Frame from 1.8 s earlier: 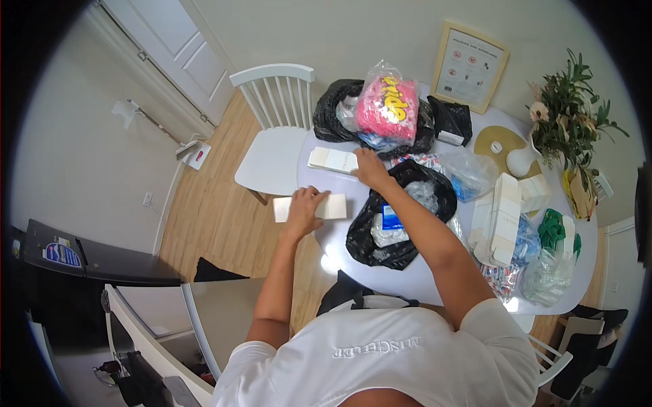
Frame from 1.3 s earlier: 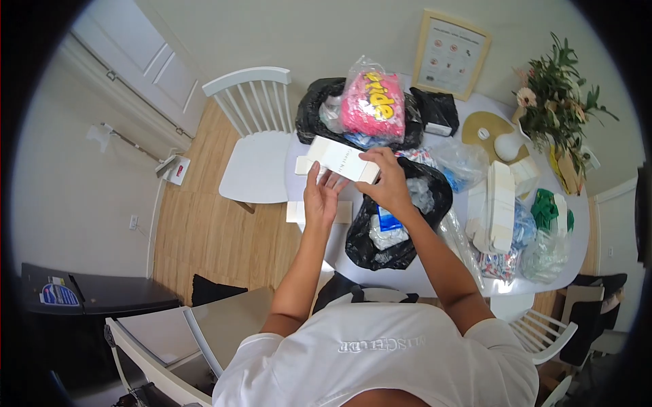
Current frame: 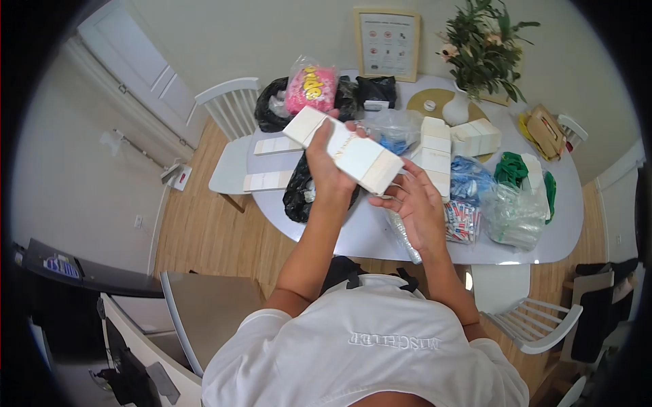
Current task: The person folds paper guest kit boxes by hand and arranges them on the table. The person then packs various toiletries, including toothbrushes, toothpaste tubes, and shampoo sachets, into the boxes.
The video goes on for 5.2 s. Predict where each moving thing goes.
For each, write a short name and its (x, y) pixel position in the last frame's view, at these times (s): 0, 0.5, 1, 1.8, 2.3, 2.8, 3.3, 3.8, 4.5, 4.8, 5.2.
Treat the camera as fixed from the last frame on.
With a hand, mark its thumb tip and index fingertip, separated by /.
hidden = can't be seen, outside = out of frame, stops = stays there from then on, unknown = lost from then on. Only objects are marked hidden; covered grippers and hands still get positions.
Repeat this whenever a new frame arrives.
white guest kit box: (268, 181) (268, 181) (268, 181) (268, 181) (268, 181) (268, 181) (268, 181) (268, 181) (271, 184) (256, 177) (252, 183)
white guest kit box: (343, 151) (373, 168) (381, 167) (381, 148) (363, 137) (348, 133) (322, 134) (280, 131) (248, 154) (255, 143) (260, 152)
left hand: (327, 123)/(337, 112) (342, 129)/(359, 126) (353, 128)/(375, 128) (359, 114)/(387, 120) (331, 107)/(357, 108) (315, 102)/(340, 99) (300, 108)/(322, 109) (272, 113)/(292, 112) (240, 185)/(234, 194) (239, 177)/(238, 182) (238, 173)/(239, 173)
right hand: (404, 177)/(400, 159) (395, 191)/(405, 162) (389, 204)/(410, 183) (408, 173)/(413, 163) (411, 158)/(423, 148) (405, 164)/(412, 162) (360, 169)/(365, 158) (303, 156)/(311, 134) (266, 168)/(268, 149) (269, 145)/(273, 130) (249, 133)/(249, 130)

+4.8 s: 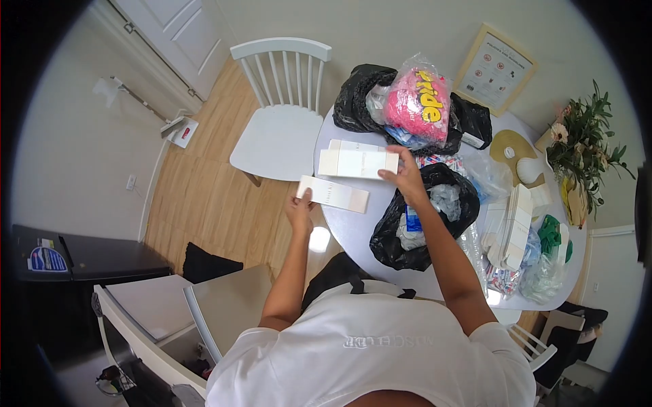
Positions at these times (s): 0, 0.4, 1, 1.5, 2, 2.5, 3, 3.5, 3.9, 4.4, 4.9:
white guest kit box: (333, 193) (331, 205) (350, 205) (354, 209) stops
white guest kit box: (359, 164) (356, 172) (348, 178) stops
white guest kit box: (357, 146) (357, 146) (356, 154) (348, 161) (476, 222) (509, 253) (527, 290) (535, 287) (524, 270) (543, 267) (542, 262)
left hand: (311, 190)/(305, 194) (313, 186)/(309, 182) (329, 196)/(319, 195) (367, 152)/(337, 134) (473, 245)/(495, 200) (536, 259)/(542, 236) (547, 261)/(549, 276) (554, 259)/(554, 272) (555, 263)/(554, 271) (570, 261)/(567, 268) (571, 258)/(569, 268)
right hand: (378, 174)/(385, 152) (343, 141)/(340, 134) (361, 166)/(362, 142) (364, 185)/(377, 154) (506, 237)/(499, 223) (527, 298)/(538, 277) (536, 332)/(545, 333) (538, 335)/(551, 334) (555, 255)/(553, 252) (543, 278)/(545, 269) (560, 266)/(560, 264)

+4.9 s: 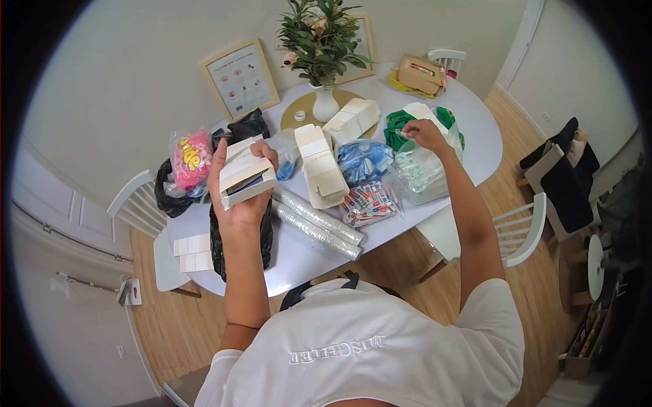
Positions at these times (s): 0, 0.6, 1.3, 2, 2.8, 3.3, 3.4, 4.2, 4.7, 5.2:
white guest kit box: (246, 170) (253, 179) (247, 167) (234, 140) (204, 185) (198, 197) (199, 194) (205, 197) (219, 208) (232, 217)
toothbrush in clear wrapper: hidden hidden (290, 174) (288, 209) (258, 238) (260, 224) (256, 209) (254, 212) (253, 229) (257, 229)
left hand: (221, 141)/(251, 141) (232, 148)/(258, 151) (228, 143)/(252, 144) (258, 149)/(249, 120) (220, 185)/(218, 173) (185, 188)/(204, 179) (187, 186)/(206, 177) (199, 188)/(217, 180) (214, 196)/(232, 196) (218, 197)/(236, 203)
right hand: (406, 134)/(406, 132) (400, 152)/(400, 152) (286, 177)/(295, 177) (278, 178)/(281, 181) (248, 204)/(250, 207) (238, 218)/(236, 205) (239, 216)/(239, 206) (241, 216)/(248, 212) (245, 235)/(259, 227) (248, 237)/(254, 232)

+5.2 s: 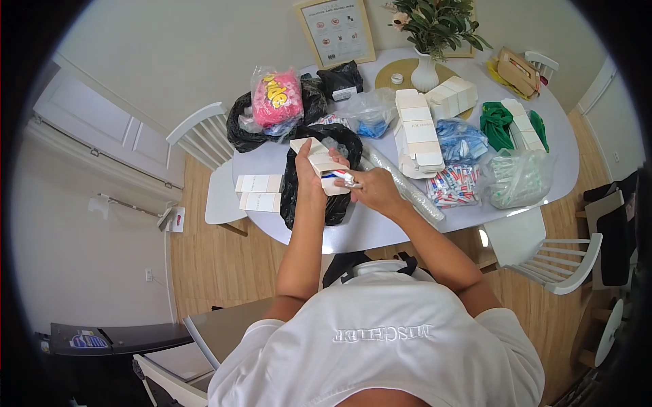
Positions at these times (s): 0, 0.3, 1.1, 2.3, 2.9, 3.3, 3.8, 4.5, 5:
white guest kit box: (322, 163) (328, 160) (313, 149) (325, 129) (318, 118) (322, 122) (324, 121) (334, 109) (336, 103)
toothbrush in clear wrapper: (348, 182) (348, 177) (393, 200) hidden (433, 165) (378, 153) (402, 150) (375, 152) (440, 139)
left hand: (309, 139)/(329, 149) (309, 134)/(328, 141) (296, 123)/(310, 129) (301, 105)/(328, 109) (302, 94)/(333, 102) (299, 98)/(331, 105) (298, 89)/(328, 90) (309, 84)/(342, 88) (307, 84)/(336, 78)
right hand: (338, 189)/(343, 185) (337, 170)/(345, 169) (400, 162)/(385, 173) (348, 176)/(353, 137) (354, 165)/(353, 147) (359, 156)/(350, 141) (354, 153)/(332, 129) (364, 139)/(349, 124) (463, 106)/(436, 101)

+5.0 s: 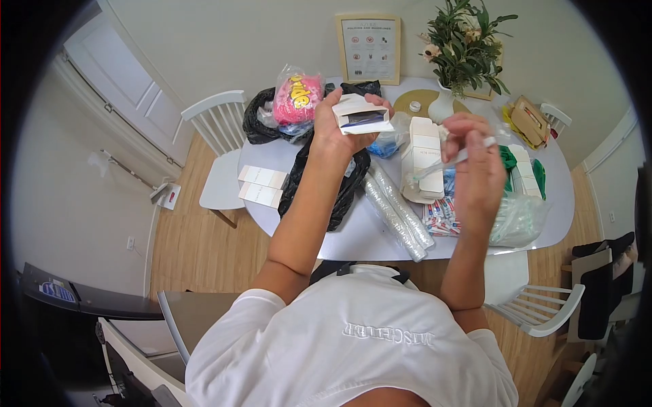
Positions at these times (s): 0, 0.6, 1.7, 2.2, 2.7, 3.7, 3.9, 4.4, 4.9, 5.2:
white guest kit box: (361, 114) (365, 112) (302, 117) (266, 143) (247, 148) (273, 147) (275, 148) (306, 142) (315, 144) (333, 181)
toothbrush in clear wrapper: (450, 160) (479, 150) (362, 128) (298, 149) hidden hidden hidden hidden hidden hidden
small white toiletry packet: hidden hidden hidden hidden hidden (307, 192) (315, 143) (337, 152) hidden hidden
left hand: (338, 91)/(366, 91) (342, 90)/(373, 89) (285, 96)/(309, 92) (254, 131)/(272, 130) (238, 138)/(255, 135) (262, 132)/(276, 134) (262, 131)/(278, 132) (303, 126)/(320, 131) (309, 136)/(330, 124) (392, 196)/(353, 142)
right hand: (475, 135)/(453, 127) (525, 151)/(518, 139) (358, 128)/(353, 119) (296, 151)/(303, 150) (280, 155)/(286, 151) (310, 194)/(312, 192) (322, 147)/(321, 145) (345, 159)/(341, 151) (366, 155)/(373, 144) (377, 156)/(371, 150)

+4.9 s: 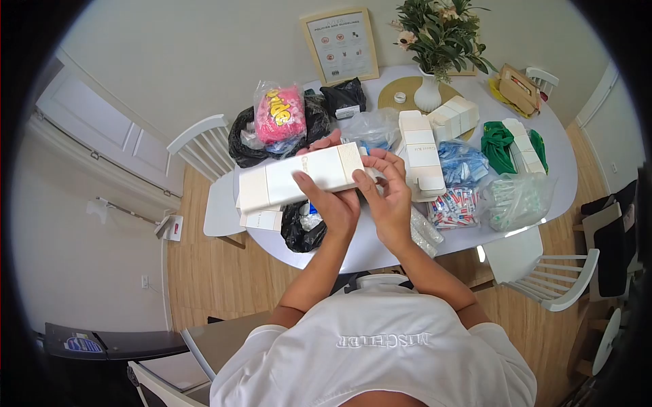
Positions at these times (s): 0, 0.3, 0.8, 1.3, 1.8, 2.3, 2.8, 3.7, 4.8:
white guest kit box: (302, 176) (328, 214) (383, 237) (381, 247) (380, 251) (361, 247) (279, 223) (262, 189) (254, 197)
left hand: (293, 172)/(313, 150) (391, 222)/(340, 170) (347, 196)/(407, 200) (346, 205)/(405, 214) (350, 208)/(400, 223) (357, 214)/(353, 196) (270, 215)/(260, 207) (253, 203)/(252, 204) (246, 178)/(241, 176)
right hand: (357, 177)/(363, 162) (369, 177)/(362, 170) (386, 202)/(378, 190) (390, 205)/(383, 195) (388, 205)/(381, 202) (366, 217)/(360, 208) (271, 196)/(271, 186) (261, 187)/(269, 177) (251, 194)/(257, 181)

